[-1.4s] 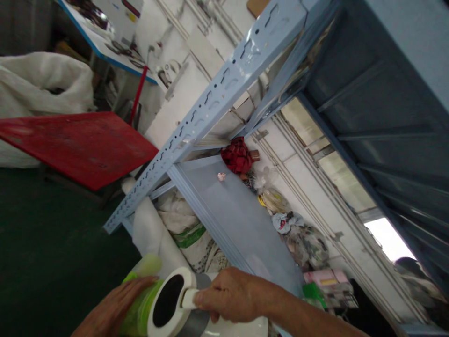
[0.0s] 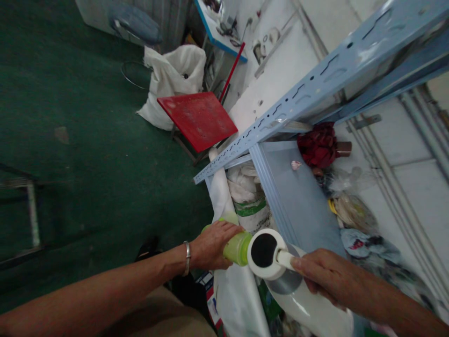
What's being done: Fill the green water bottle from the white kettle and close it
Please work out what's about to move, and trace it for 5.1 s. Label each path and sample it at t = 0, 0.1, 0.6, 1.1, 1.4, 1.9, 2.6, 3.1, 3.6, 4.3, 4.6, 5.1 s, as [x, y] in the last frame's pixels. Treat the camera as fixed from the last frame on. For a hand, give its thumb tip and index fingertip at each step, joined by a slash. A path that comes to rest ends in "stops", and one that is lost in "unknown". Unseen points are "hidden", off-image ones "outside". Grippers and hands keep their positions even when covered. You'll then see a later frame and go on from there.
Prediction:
white kettle: [298, 284] [297, 281] [296, 278] [291, 276] [291, 274] [286, 273] [283, 270] [280, 265] [280, 260] [276, 253] stops
green water bottle with tethered lid: [230, 245] [230, 245] [227, 243] [224, 243] [223, 242] [222, 243] [222, 243] [223, 241] [222, 239] [220, 235] stops
left hand: [230, 263]/[246, 235] [229, 262]/[245, 235] [225, 261]/[241, 234] [221, 261]/[238, 234] [220, 259]/[237, 233] [219, 260]/[235, 233] [220, 260]/[236, 233] [222, 258]/[237, 232] [221, 255]/[236, 227] [222, 251]/[235, 223] stops
right hand: [290, 257]/[312, 295] [288, 256]/[310, 293] [283, 257]/[301, 293] [281, 262]/[291, 287] [280, 270]/[287, 286] [278, 263]/[290, 288] [277, 259]/[288, 286] [267, 252]/[284, 284] [264, 252]/[282, 275] [259, 242]/[281, 273] stops

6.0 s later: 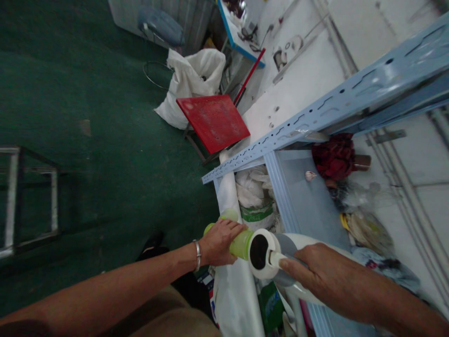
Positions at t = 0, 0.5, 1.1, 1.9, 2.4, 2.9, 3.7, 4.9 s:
white kettle: [300, 267] [300, 264] [298, 263] [297, 261] [295, 255] [293, 248] [291, 242] [293, 248]
green water bottle with tethered lid: [232, 240] [232, 239] [231, 239] [230, 239] [229, 236] [228, 233] stops
left hand: [233, 257]/[247, 230] [234, 256]/[247, 230] [232, 257]/[246, 230] [231, 256]/[244, 229] [232, 253]/[243, 226] [230, 249]/[241, 223] stops
right hand: [281, 258]/[299, 288] [280, 256]/[297, 283] [279, 264]/[288, 277] [277, 260]/[285, 273] [272, 252]/[286, 271] [275, 254]/[277, 260] [268, 244]/[279, 256] [272, 248]/[283, 267]

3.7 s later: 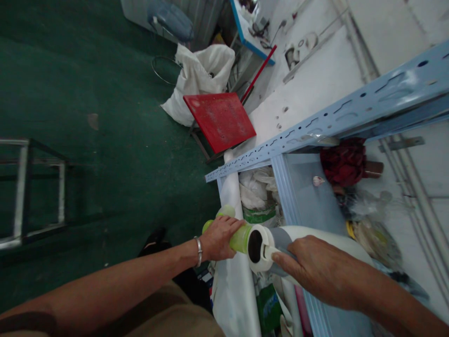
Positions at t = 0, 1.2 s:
right hand: [277, 256]/[287, 268] [281, 261]/[291, 281]

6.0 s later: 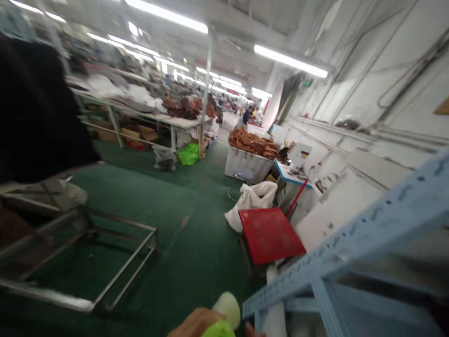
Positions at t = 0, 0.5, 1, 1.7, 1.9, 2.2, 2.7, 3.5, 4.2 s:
green water bottle with tethered lid: hidden hidden [203, 205] [179, 162] [183, 157] [192, 147] [191, 138] [165, 122] [155, 110]

